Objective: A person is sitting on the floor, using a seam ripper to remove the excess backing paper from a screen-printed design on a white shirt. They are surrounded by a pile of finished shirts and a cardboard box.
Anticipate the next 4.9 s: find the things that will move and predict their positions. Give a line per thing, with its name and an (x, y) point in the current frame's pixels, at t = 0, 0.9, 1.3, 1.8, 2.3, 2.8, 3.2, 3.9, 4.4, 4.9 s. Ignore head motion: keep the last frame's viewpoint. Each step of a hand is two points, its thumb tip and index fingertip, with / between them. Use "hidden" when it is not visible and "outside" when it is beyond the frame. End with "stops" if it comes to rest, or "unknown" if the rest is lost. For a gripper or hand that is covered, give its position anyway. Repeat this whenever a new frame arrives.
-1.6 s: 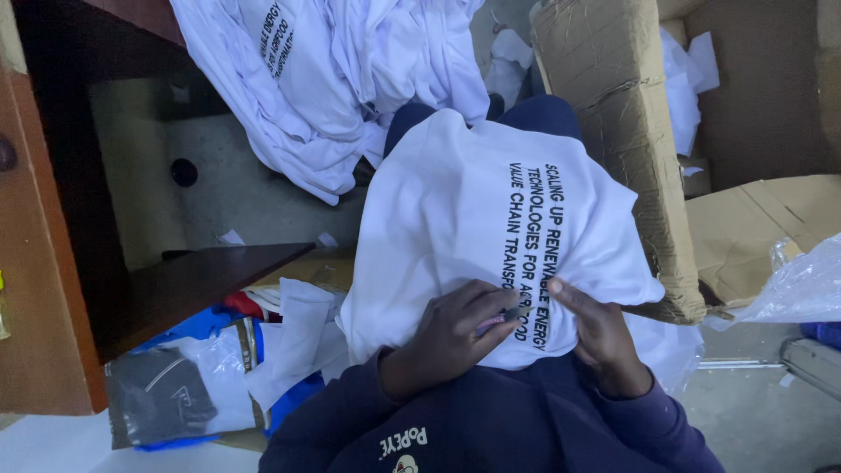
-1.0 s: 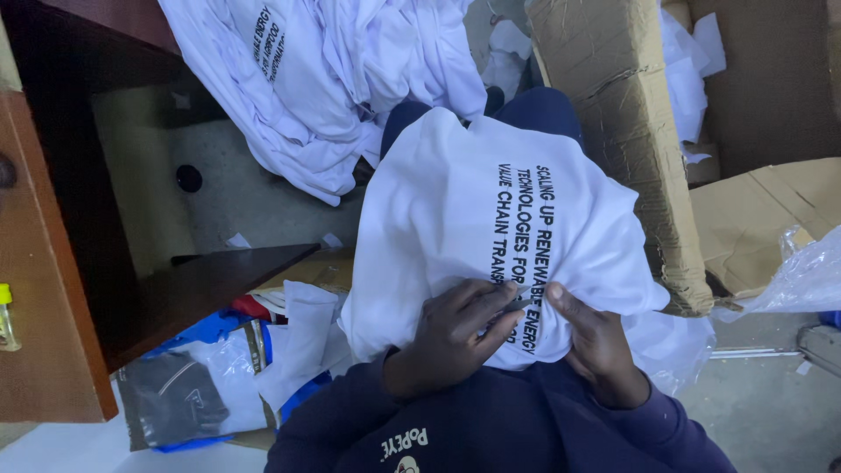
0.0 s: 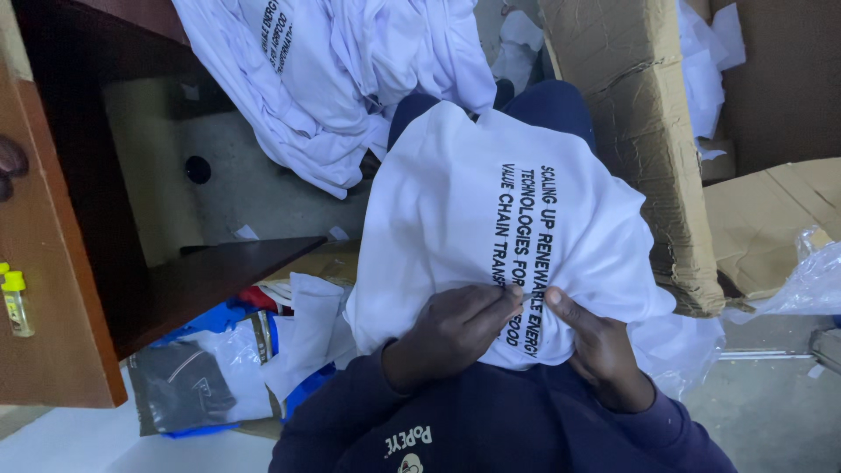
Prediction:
small pink-handled thread snips: (518, 297) (510, 304) (512, 302) (516, 297) (517, 299) (516, 301) (495, 290) stops
left hand: (521, 306)/(529, 295) (519, 312)/(520, 288) (514, 310)/(517, 287) (512, 302)/(520, 289) (510, 302)/(521, 288) (514, 307)/(520, 289) (499, 295)/(502, 272) (496, 301)/(503, 282) (491, 303)/(496, 282) (496, 302)/(504, 287)
right hand: (547, 295)/(544, 260) (548, 300)/(529, 293) (539, 295)/(516, 296) (531, 304)/(515, 302) (533, 308)/(517, 301) (537, 304)/(521, 303) (532, 313)/(519, 320) (536, 294)/(519, 291) (534, 286)/(513, 274) (530, 305)/(504, 282)

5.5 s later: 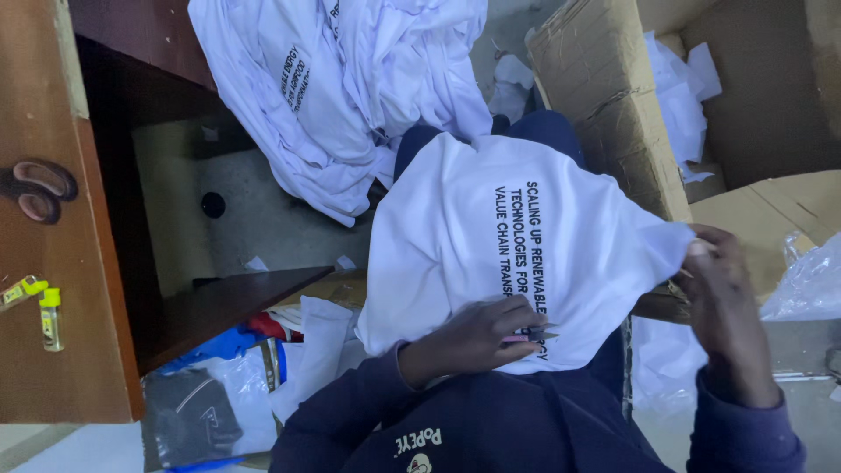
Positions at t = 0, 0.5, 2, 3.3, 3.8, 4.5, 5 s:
white T-shirt with black lettering: (506, 250) (495, 244) (497, 251) (492, 250) (492, 250) (488, 251) (484, 250)
small pink-handled thread snips: (526, 336) (526, 333) (524, 293) (516, 291) (508, 292) (504, 300) (502, 299)
left hand: (537, 351)/(545, 323) (537, 342)/(547, 318) (526, 308)/(532, 276) (521, 298)/(524, 276) (514, 299)/(515, 269) (511, 304)/(517, 278) (507, 306)/(509, 283)
right hand: (694, 246)/(691, 233) (601, 228)/(587, 220) (538, 274)/(545, 230) (530, 270)/(528, 228) (540, 285)/(543, 235) (531, 278)/(530, 240) (542, 280)/(529, 237)

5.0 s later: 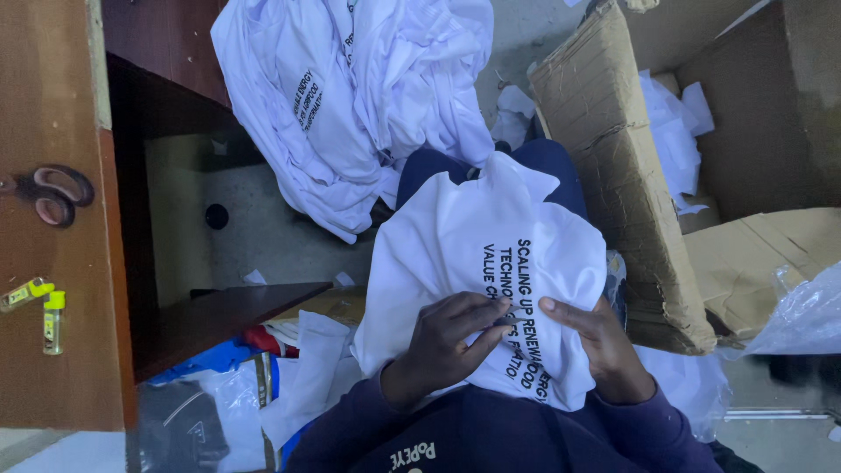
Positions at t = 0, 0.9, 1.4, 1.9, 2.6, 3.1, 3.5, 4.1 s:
right hand: (540, 302)/(528, 260) (537, 306)/(526, 259) (539, 306)/(527, 260) (540, 342)/(537, 304) (536, 307)/(524, 267) (535, 311)/(516, 279) (534, 319)/(530, 271) (536, 326)/(532, 282)

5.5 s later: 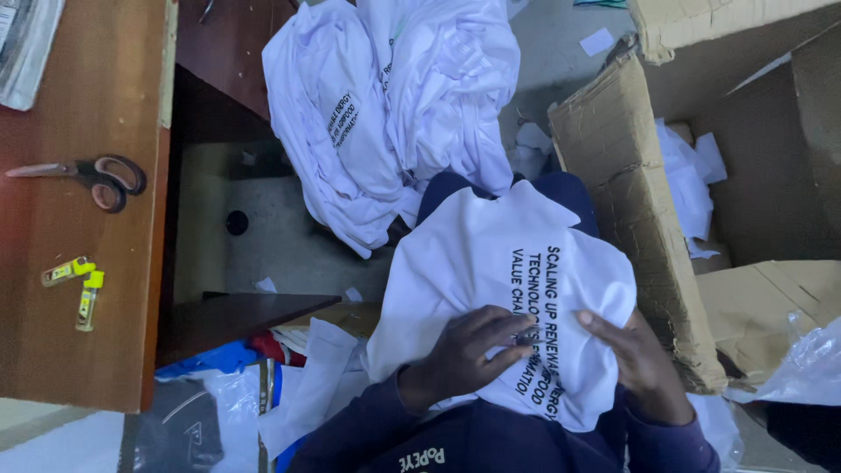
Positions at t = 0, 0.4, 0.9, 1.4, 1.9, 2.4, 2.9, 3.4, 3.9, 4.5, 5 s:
small pink-handled thread snips: (518, 340) (533, 368) (512, 317) (502, 326) (509, 338) (499, 339) (521, 327) (521, 323) (521, 325) (527, 324) (527, 317)
left hand: (531, 350)/(532, 321) (541, 385)/(566, 335) (522, 330)/(531, 281) (527, 333)/(518, 301) (525, 346)/(521, 312) (528, 333)/(525, 315) (526, 337)/(525, 288) (537, 330)/(526, 295) (535, 334)/(527, 302) (529, 329)/(529, 308) (526, 325)/(527, 304)
right hand: (578, 312)/(555, 282) (566, 298)/(548, 267) (575, 302)/(565, 273) (575, 344)/(570, 317) (576, 357)/(574, 332) (560, 366)/(567, 337) (568, 356)/(576, 319) (562, 367)/(572, 322) (576, 318)/(533, 302) (573, 324)/(542, 312) (574, 324)/(544, 311)

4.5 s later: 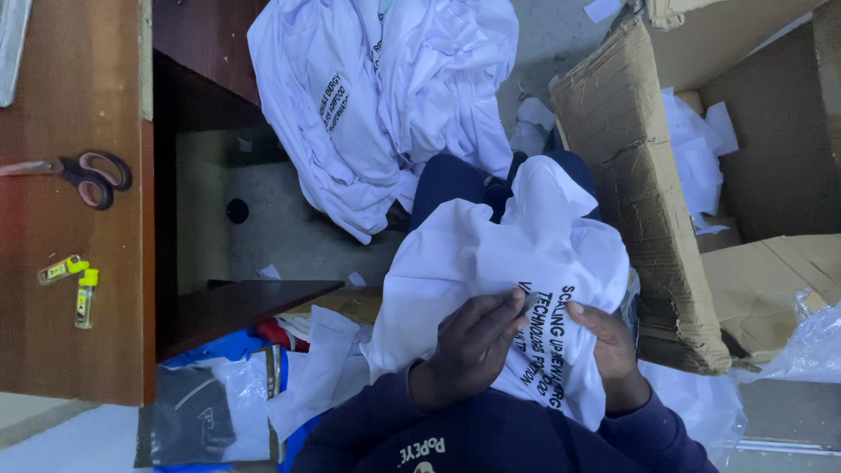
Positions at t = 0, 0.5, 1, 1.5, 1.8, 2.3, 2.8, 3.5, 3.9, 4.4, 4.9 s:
small pink-handled thread snips: (520, 313) (520, 306) (520, 311) (519, 304) (519, 302) (517, 305) (503, 289) (503, 291) (506, 289) (503, 285) (514, 307)
left hand: (523, 317)/(521, 296) (520, 313)/(520, 292) (521, 320)/(518, 294) (518, 314)/(514, 289) (514, 310)/(518, 292) (516, 312)/(518, 293) (495, 292)/(505, 275) (497, 294)/(501, 273) (500, 290)/(503, 272) (498, 282)/(502, 275) (510, 310)/(513, 291)
right hand: (571, 308)/(540, 296) (571, 308)/(542, 295) (575, 305)/(531, 286) (573, 307)/(543, 288) (575, 307)/(536, 281) (573, 309)/(528, 286) (582, 303)/(530, 290) (583, 301)/(529, 290) (578, 303)/(524, 292) (576, 302)/(524, 290) (583, 281)/(538, 274)

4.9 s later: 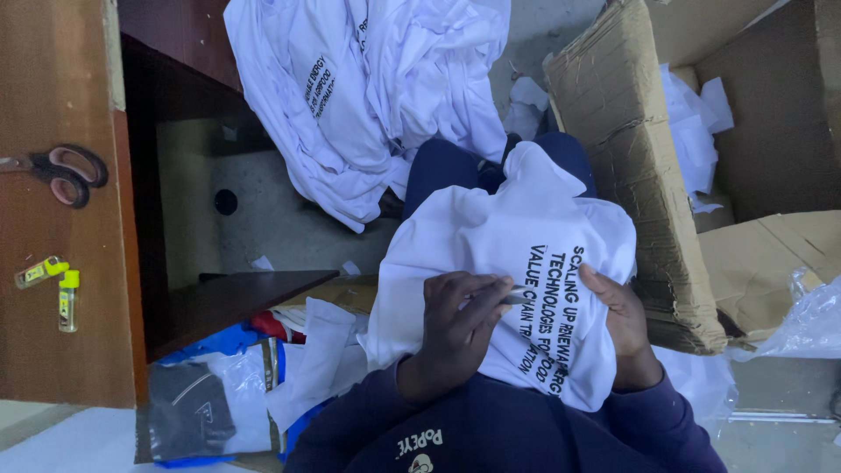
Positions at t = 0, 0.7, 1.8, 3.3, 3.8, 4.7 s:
left hand: (505, 301)/(508, 283) (501, 296)/(504, 290) (504, 313)/(509, 290) (507, 309)/(514, 296) (512, 308)/(515, 296) (515, 315)/(515, 294)
right hand: (579, 269)/(533, 262) (577, 272)/(527, 269) (566, 317)/(565, 286) (564, 305)/(566, 271) stops

